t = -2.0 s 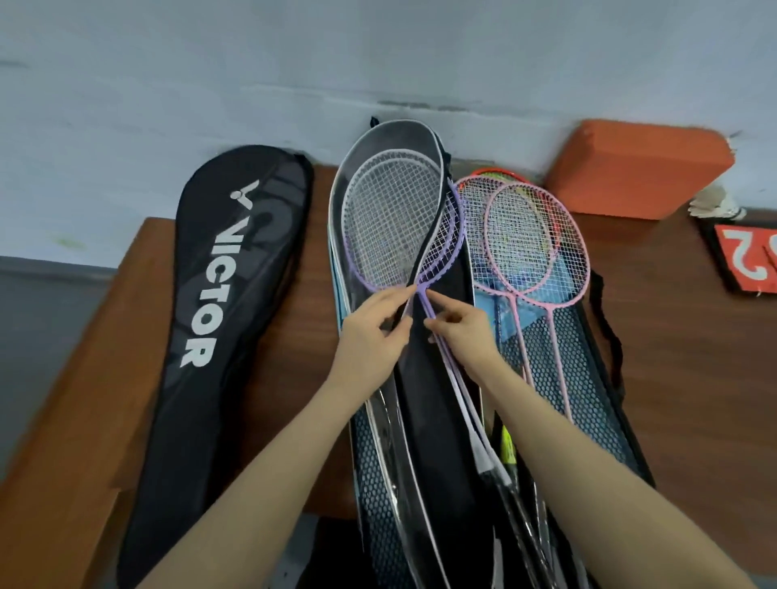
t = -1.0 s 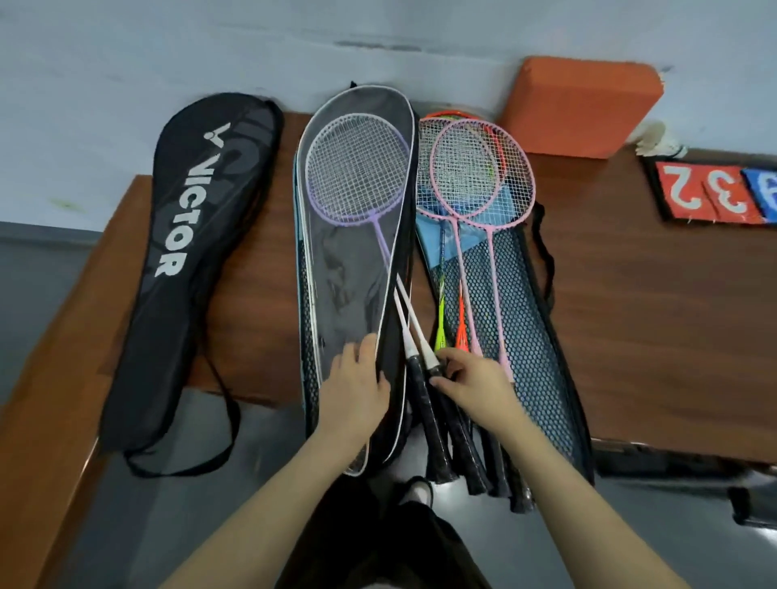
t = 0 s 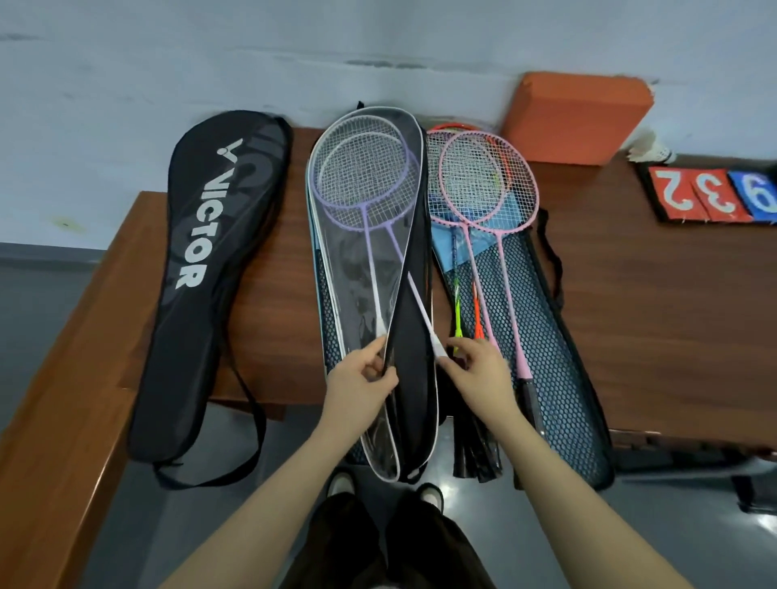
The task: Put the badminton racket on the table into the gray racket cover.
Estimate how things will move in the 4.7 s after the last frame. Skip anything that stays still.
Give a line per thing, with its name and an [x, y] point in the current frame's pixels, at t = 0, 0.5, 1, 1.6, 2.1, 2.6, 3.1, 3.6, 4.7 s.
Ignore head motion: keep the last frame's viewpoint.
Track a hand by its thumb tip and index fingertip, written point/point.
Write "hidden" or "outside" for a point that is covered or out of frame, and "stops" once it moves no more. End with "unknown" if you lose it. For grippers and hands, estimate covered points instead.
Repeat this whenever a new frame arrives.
pair of purple badminton rackets: [386, 257] [380, 253] [375, 250] [383, 243] [388, 243] [404, 237] [397, 237] [398, 244] [377, 292]
gray racket cover with clear front: [370, 277] [372, 280] [369, 281] [380, 273] [400, 270] [429, 275] [430, 262] [406, 253] [365, 285]
left hand: [395, 368]/[385, 326] [403, 364]/[396, 338] [401, 350]/[396, 325] [420, 336]/[414, 316] [432, 325]/[426, 305] [493, 362]/[477, 326] [474, 370]/[472, 339] [393, 266]/[374, 252] [332, 297]/[311, 275]
right hand: [438, 359]/[445, 343] [430, 371]/[438, 362] [407, 371]/[407, 362] [451, 407]/[442, 387] [494, 473]/[475, 403] [505, 427]/[510, 396] [517, 371]/[518, 355] [463, 276]/[466, 263] [407, 251]/[413, 233]

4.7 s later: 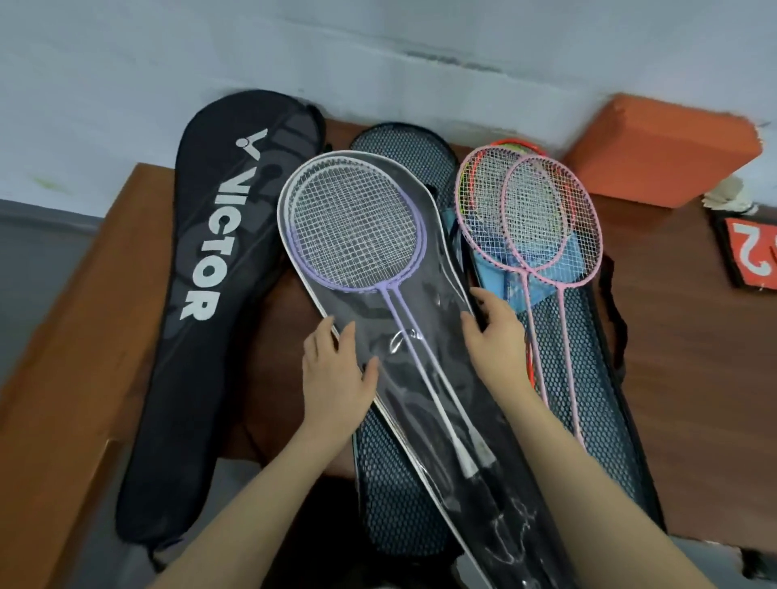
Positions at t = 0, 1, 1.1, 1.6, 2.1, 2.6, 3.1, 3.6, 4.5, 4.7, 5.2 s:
pair of purple badminton rackets: [407, 325] [395, 325] [393, 325] [388, 331] [388, 336] [403, 349] stops
gray racket cover with clear front: [413, 346] [390, 310] [388, 310] [391, 314] [390, 313] [392, 325] [401, 347] [410, 356] [432, 345] [437, 343] [456, 327]
left hand: [372, 357]/[349, 325] [425, 178]/[405, 148] [410, 186]/[402, 152] [390, 198]/[387, 154] [384, 188]/[388, 146] [390, 168]/[405, 158] [406, 169]/[413, 168] [437, 276]/[447, 276] [474, 271]/[489, 262] [495, 316]/[496, 318] [501, 265]/[502, 263]
right hand: [466, 311]/[473, 287] [416, 246]/[417, 227] [408, 247]/[406, 231] [405, 160]/[398, 147] [408, 163]/[403, 166] [414, 180]/[407, 178] [466, 275]/[461, 277] [464, 295]/[458, 296] [510, 351]/[505, 350] [512, 338]/[507, 335] [571, 386]/[566, 386]

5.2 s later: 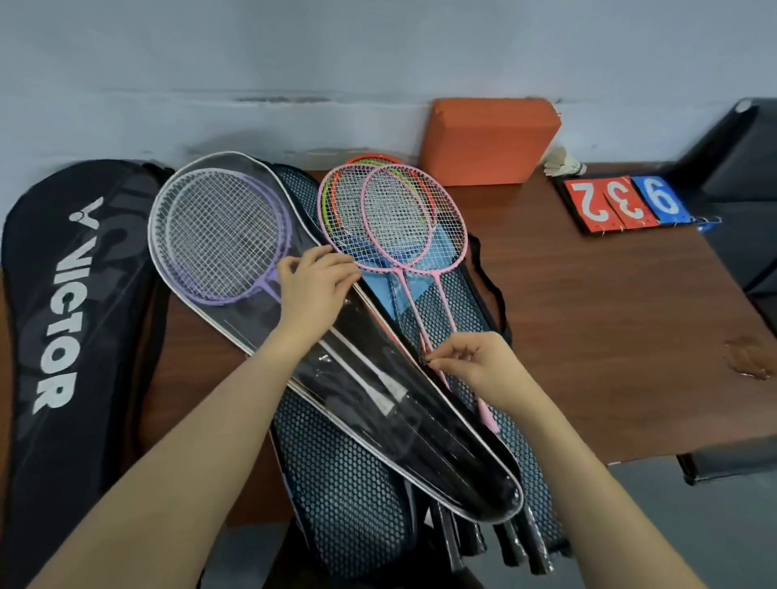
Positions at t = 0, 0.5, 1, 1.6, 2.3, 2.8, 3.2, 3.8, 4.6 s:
pair of purple badminton rackets: [297, 318] [297, 318] [297, 318] [311, 297] [304, 311] [292, 306] [228, 282] outside [20, 341]
gray racket cover with clear front: [322, 338] [340, 345] [338, 316] [327, 310] [328, 338] [321, 345] [254, 344] outside outside
left hand: [353, 270]/[358, 267] [423, 364]/[429, 351] [410, 315]/[410, 314] [366, 352]/[336, 321] [343, 386]/[307, 349] [312, 368]/[284, 337] [237, 359]/[211, 319] outside [17, 402]/outside
right hand: [433, 362]/[428, 363] [455, 377]/[448, 376] [528, 407]/[524, 408] [455, 363]/[453, 335] [401, 357]/[395, 328] [375, 338]/[364, 304] [320, 330]/[315, 295] [54, 383]/[53, 345] [92, 385]/[123, 344]

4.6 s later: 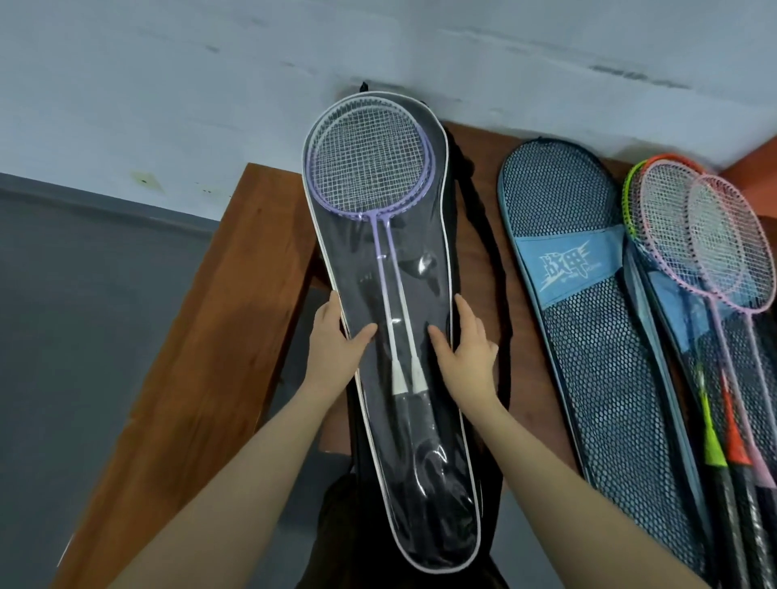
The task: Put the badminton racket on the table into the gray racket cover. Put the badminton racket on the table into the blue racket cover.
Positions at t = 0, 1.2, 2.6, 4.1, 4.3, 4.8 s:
pair of purple badminton rackets: [388, 267] [432, 280] stops
gray racket cover with clear front: [395, 316] [431, 329] [446, 316] stops
blue mesh racket cover: [601, 352] [601, 352] [582, 355] [607, 403] [622, 404] [618, 407]
left hand: [376, 321]/[355, 281] [409, 322]/[388, 287] [617, 345]/[606, 307] [681, 351]/[671, 325] [695, 345]/[694, 320] [679, 349]/[689, 321]
right hand: [435, 325]/[457, 295] [471, 340]/[492, 313] [633, 356]/[646, 327] [694, 393]/[701, 372] [703, 385]/[705, 356] [673, 375]/[661, 343]

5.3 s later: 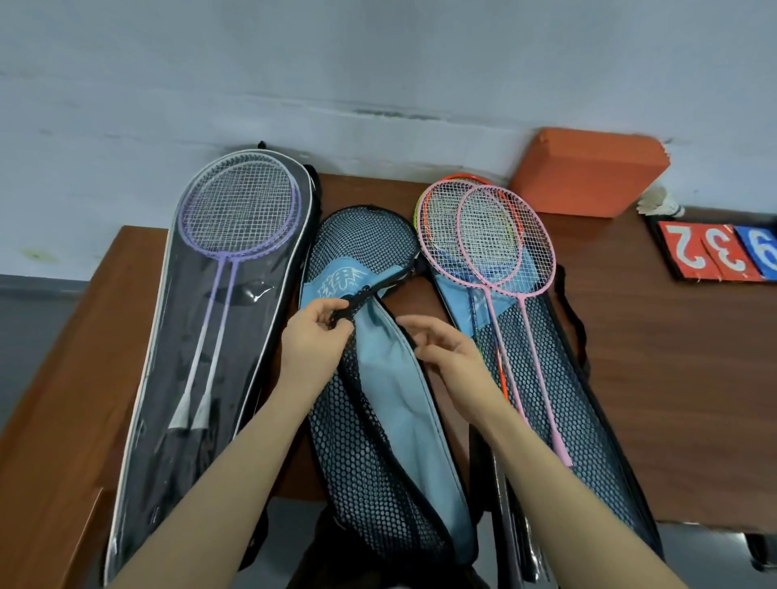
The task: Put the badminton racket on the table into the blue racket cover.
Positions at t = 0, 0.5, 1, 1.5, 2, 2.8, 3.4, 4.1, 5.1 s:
blue mesh racket cover: [376, 383] [383, 375] [400, 333] [359, 324] [395, 348] [413, 314] [412, 327] [422, 339] [425, 333]
pair of pink badminton rackets: [515, 332] [515, 332] [515, 332] [515, 332] [515, 332] [515, 332] [515, 332] [509, 318] [518, 306]
left hand: [346, 320]/[348, 302] [371, 279]/[383, 260] [338, 208]/[348, 189] [319, 179]/[322, 147] [363, 287]/[373, 261] [383, 243]/[390, 218] [404, 280]/[398, 245] [424, 295]/[418, 267] [410, 290]/[405, 266]
right hand: [413, 357]/[394, 326] [414, 338]/[413, 314] [464, 251]/[463, 253] [397, 233]/[395, 233] [435, 303]/[425, 286] [452, 261]/[449, 265] [506, 304]/[506, 299] [513, 329]/[510, 315] [510, 305]/[515, 270]

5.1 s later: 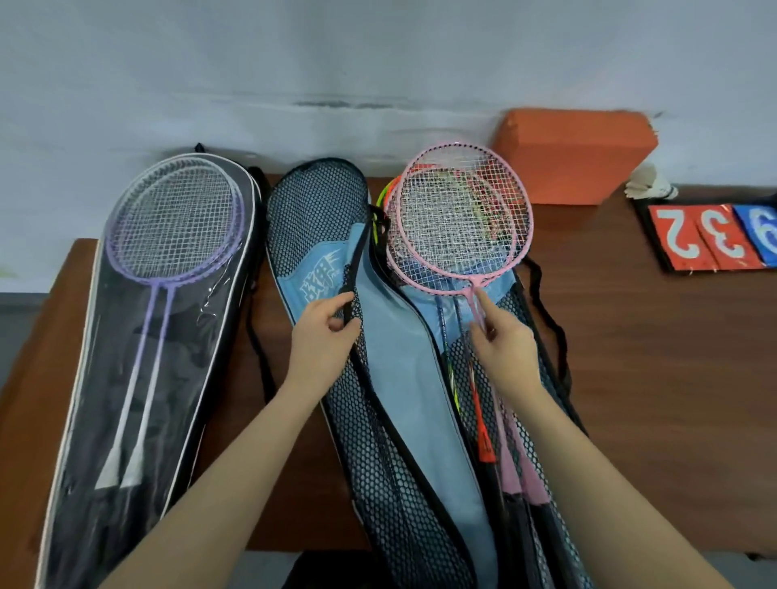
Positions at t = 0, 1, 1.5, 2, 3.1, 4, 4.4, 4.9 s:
blue mesh racket cover: [376, 364] [393, 375] [375, 373] [366, 373] [332, 362] [353, 391] [352, 391] [354, 422]
pair of pink badminton rackets: [482, 325] [491, 411] [435, 415] [440, 407] [373, 357] [435, 448] [443, 451] [427, 450]
left hand: [357, 316]/[352, 289] [407, 300]/[400, 270] [393, 325]/[403, 289] [378, 324]/[380, 272] [334, 382]/[334, 345] [431, 514]/[403, 478] [422, 512]/[407, 473] [391, 543]/[392, 496]
right hand: [475, 322]/[479, 283] [485, 414]/[479, 375] [423, 419]/[424, 379] [439, 413]/[430, 375] [382, 353]/[381, 322] [471, 573]/[489, 509] [492, 543]/[512, 522] [478, 552]/[491, 491]

